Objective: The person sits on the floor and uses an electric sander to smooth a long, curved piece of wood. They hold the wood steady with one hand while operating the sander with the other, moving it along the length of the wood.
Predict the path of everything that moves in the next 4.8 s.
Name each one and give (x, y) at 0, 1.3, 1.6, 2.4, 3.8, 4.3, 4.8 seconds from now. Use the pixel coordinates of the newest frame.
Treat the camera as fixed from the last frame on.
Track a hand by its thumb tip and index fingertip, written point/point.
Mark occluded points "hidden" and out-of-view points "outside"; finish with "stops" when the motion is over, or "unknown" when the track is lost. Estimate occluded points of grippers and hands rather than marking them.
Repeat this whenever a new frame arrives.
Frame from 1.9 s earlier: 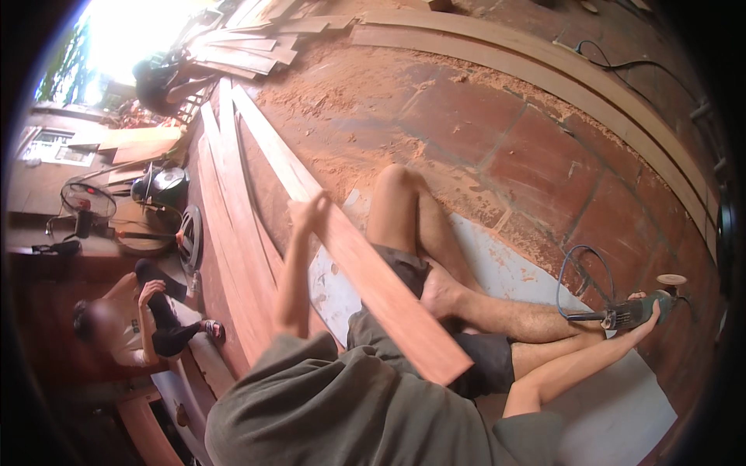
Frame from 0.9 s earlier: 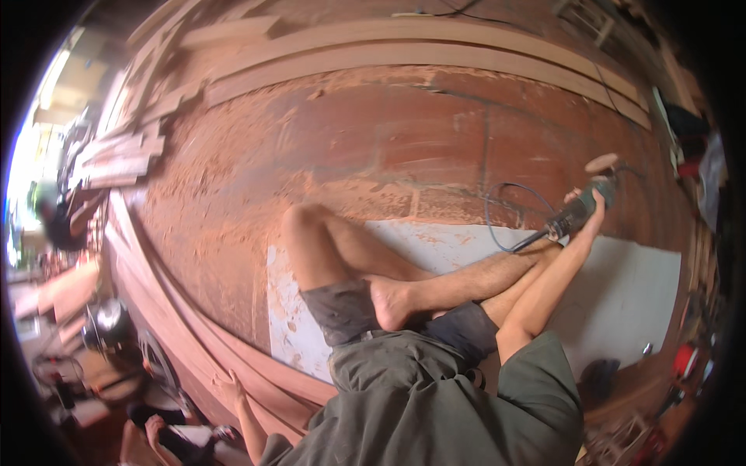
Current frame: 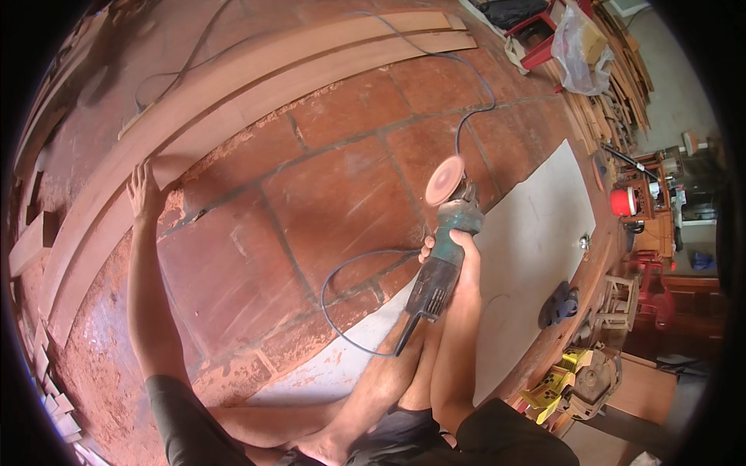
green electric sander with orange disc: (449, 242) (449, 247) (443, 245) (590, 200) (452, 188) (450, 189) (455, 171)
long tan wooden plank: (200, 137) (178, 302) (185, 306) (237, 307) hidden hidden hidden
left hand: (172, 182)/(149, 156) (130, 378)/(109, 362) (219, 286)/(185, 263) (237, 317)/(205, 297) unknown
right hand: (455, 232)/(438, 232) (461, 220)/(440, 222) (455, 220)/(435, 221) (574, 205)/(587, 187) (435, 191)/(449, 178) (434, 193)/(449, 178) (435, 178)/(450, 167)

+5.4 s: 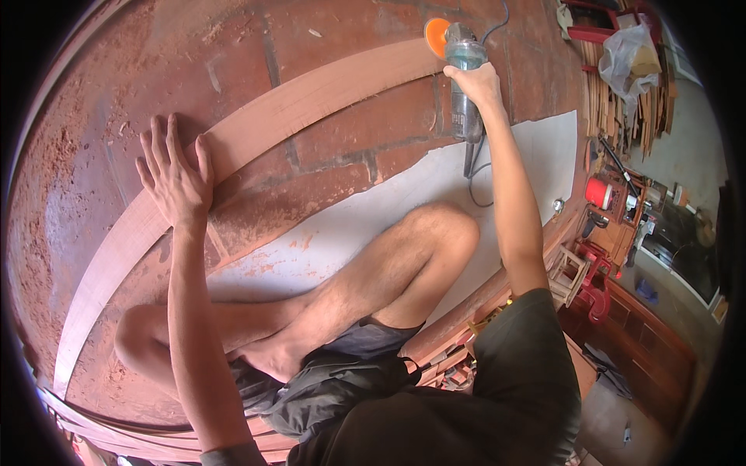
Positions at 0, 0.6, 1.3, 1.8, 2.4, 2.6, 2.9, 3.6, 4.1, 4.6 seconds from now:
green electric sander with orange disc: (465, 72) (474, 71) (459, 71) (462, 79) (421, 77) (381, 79) (414, 77) (375, 108) (382, 104) (395, 105)
long tan wooden plank: (231, 142) (231, 141) (232, 139) (234, 138) (183, 169) (180, 175) (180, 174) (182, 175) (184, 171) (189, 169)
right hand: (453, 66)/(470, 67) (448, 66)/(465, 67) (438, 71)/(457, 68) (437, 74)/(458, 71) (399, 84)/(432, 71) (364, 96)/(404, 72) (388, 86)/(422, 77) (362, 125)/(403, 96) (371, 125)/(409, 99) (384, 124)/(421, 101)

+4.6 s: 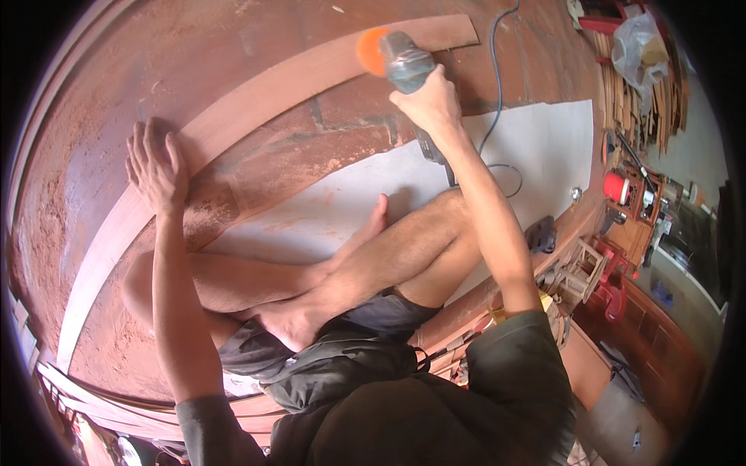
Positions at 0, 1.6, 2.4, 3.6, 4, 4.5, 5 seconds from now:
green electric sander with orange disc: (411, 77) (413, 62) (330, 78) (439, 55) (453, 54) (447, 50) (435, 55)
long tan wooden plank: (213, 132) (203, 140) (183, 156) (211, 118) (214, 118) (207, 124) (205, 125)
left hand: (169, 134)/(147, 117) (171, 134)/(149, 117) (180, 130)/(156, 116) (219, 136)/(192, 107) (209, 146)/(175, 111) (211, 141)/(178, 106) unknown
right hand: (401, 94)/(436, 74) (394, 74)/(424, 60) (321, 101)/(359, 69) (425, 64)/(455, 51) (430, 63)/(464, 54) (422, 57)/(459, 49) (413, 70)/(449, 60)

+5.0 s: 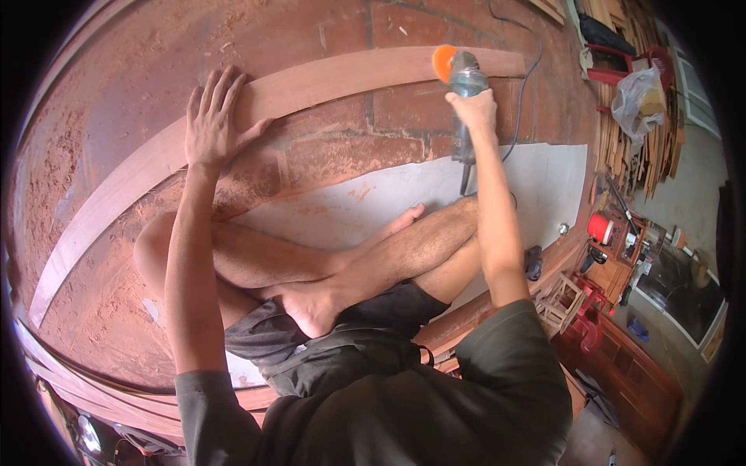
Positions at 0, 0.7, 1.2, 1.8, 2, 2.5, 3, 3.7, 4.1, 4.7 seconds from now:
green electric sander with orange disc: (467, 89) (411, 82) (399, 78) (365, 66) (429, 69) (338, 69) (371, 60) (376, 71) (386, 83) (398, 87)
long tan wooden plank: (261, 100) (257, 101) (251, 103) (245, 100) (253, 100) (257, 100) (232, 110) (231, 107) (238, 109) (229, 107)
right hand: (448, 98)/(477, 95) (401, 99)/(435, 79) (389, 96)/(422, 76) (363, 88)/(399, 58) (415, 85)/(450, 69) (344, 91)/(370, 66) (361, 82)/(401, 58) (365, 94)/(405, 69) (375, 109)/(409, 85) (383, 107)/(419, 88)

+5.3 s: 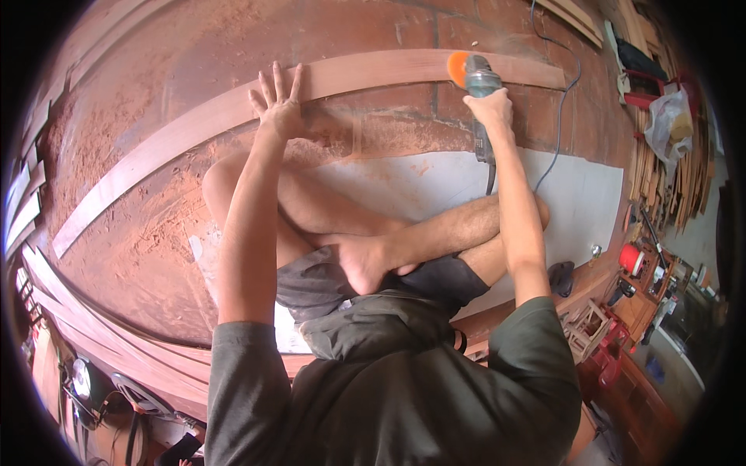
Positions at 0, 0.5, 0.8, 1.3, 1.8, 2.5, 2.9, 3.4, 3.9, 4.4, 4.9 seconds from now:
green electric sander with orange disc: (481, 87) (475, 84) (480, 76) (482, 78) (422, 71) (503, 116) (510, 114) (510, 94) (480, 80) (482, 83) (472, 75)
long tan wooden plank: (317, 79) (333, 74) (336, 75) (282, 89) (242, 98) (333, 70) (359, 75) (344, 80) (283, 104) (268, 106) (299, 86)
left hand: (317, 141)/(301, 65) (316, 141)/(295, 67) (314, 143)/(293, 67) (260, 125)/(246, 72) (217, 134)/(202, 100) (219, 127)/(211, 93) (314, 103)/(307, 66) (265, 121)/(255, 77) (243, 131)/(212, 101) (255, 124)/(216, 99) (239, 117)/(207, 95)
right hand: (465, 98)/(497, 93) (465, 100)/(492, 91) (465, 87)/(496, 84) (465, 86)/(497, 79) (402, 86)/(407, 75) (491, 118)/(494, 111) (497, 113)/(500, 107) (501, 105)/(520, 100) (474, 85)/(491, 71) (478, 92)/(498, 81) (458, 85)/(476, 70)

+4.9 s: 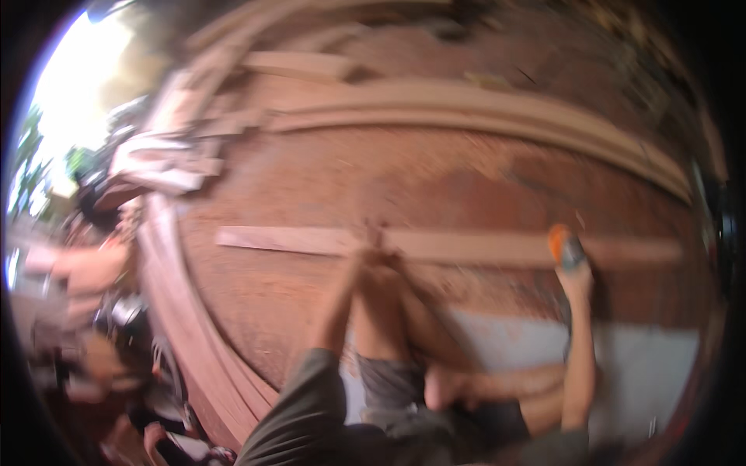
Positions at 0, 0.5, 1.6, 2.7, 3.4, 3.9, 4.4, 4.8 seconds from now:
green electric sander with orange disc: (571, 259) (567, 261) (557, 260) (513, 256) (512, 273) (537, 277) (569, 284) (532, 272)
long tan wooden plank: (443, 247) (462, 253) (465, 253) hidden (454, 253) (465, 252) (472, 251) (466, 250)
right hand: (558, 268)/(575, 254) (558, 272)/(578, 265) (542, 272)/(562, 265) (506, 272)/(531, 257) (504, 289)/(530, 275) (523, 290)/(550, 281) (552, 288)/(576, 284) (523, 287)/(550, 274)

